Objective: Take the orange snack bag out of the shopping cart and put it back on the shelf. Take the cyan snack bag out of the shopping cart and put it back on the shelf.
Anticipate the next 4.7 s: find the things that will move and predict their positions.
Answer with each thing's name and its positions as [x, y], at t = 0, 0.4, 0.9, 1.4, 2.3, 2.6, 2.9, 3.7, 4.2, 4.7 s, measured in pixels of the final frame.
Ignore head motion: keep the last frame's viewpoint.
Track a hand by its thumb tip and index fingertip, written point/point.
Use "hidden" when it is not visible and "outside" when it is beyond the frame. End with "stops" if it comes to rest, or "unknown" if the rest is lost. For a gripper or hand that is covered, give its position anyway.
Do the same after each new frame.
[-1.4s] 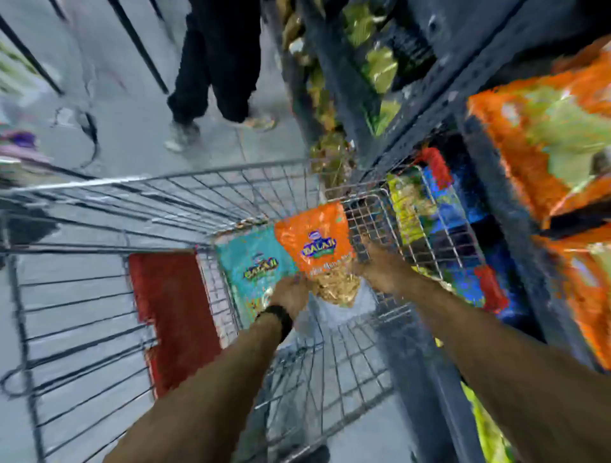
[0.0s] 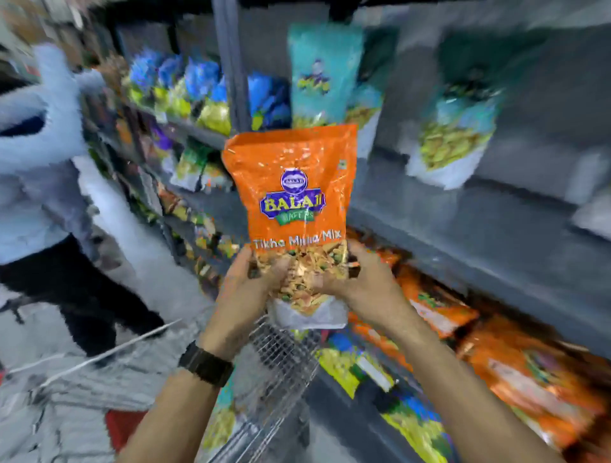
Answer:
orange Balaji snack bag: [298, 227] [578, 157] outside stops
cyan Balaji snack bag: [221, 420] [221, 420] [221, 420] [221, 420] [221, 420] [214, 426] [217, 425] [234, 230] [358, 111] [410, 131]
left hand: [287, 264]/[284, 248] [552, 200]/[552, 177] outside [587, 205]/[569, 162] [205, 398]/[197, 401] [211, 427]/[211, 437] [213, 429]/[213, 437] [229, 257]/[226, 250] [343, 134]/[341, 119] [391, 149]/[389, 133]
right hand: [312, 287]/[320, 259] [586, 239]/outside outside outside [224, 370]/[231, 355] [229, 411]/[232, 402] [229, 427]/[229, 414] [239, 263]/[257, 247] [361, 146]/[386, 123] [401, 161]/[431, 136]

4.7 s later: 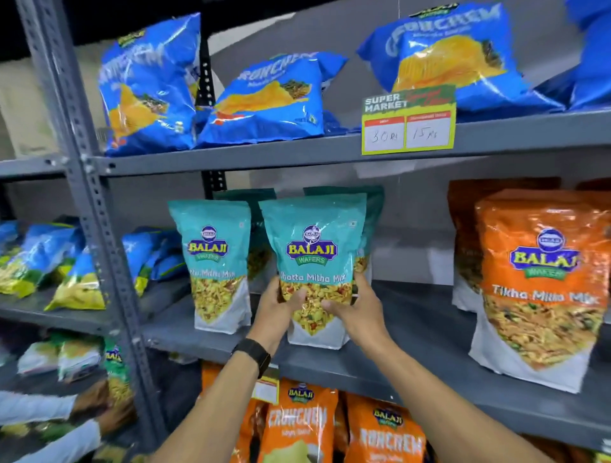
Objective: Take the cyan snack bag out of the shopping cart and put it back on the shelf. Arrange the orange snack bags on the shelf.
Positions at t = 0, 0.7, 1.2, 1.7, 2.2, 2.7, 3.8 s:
cyan Balaji snack bag: [315, 270] [307, 267] [299, 269] [307, 269] stops
left hand: [306, 292]/[298, 276] [253, 310]/[187, 271] [242, 316]/[185, 276] [243, 313]/[184, 274] [257, 305]/[213, 272] [607, 361]/[487, 284] outside/[527, 299]
right hand: [321, 304]/[336, 274] [269, 312]/[345, 277] [269, 318]/[329, 282] [277, 315]/[337, 283] [308, 322]/[375, 271] outside outside

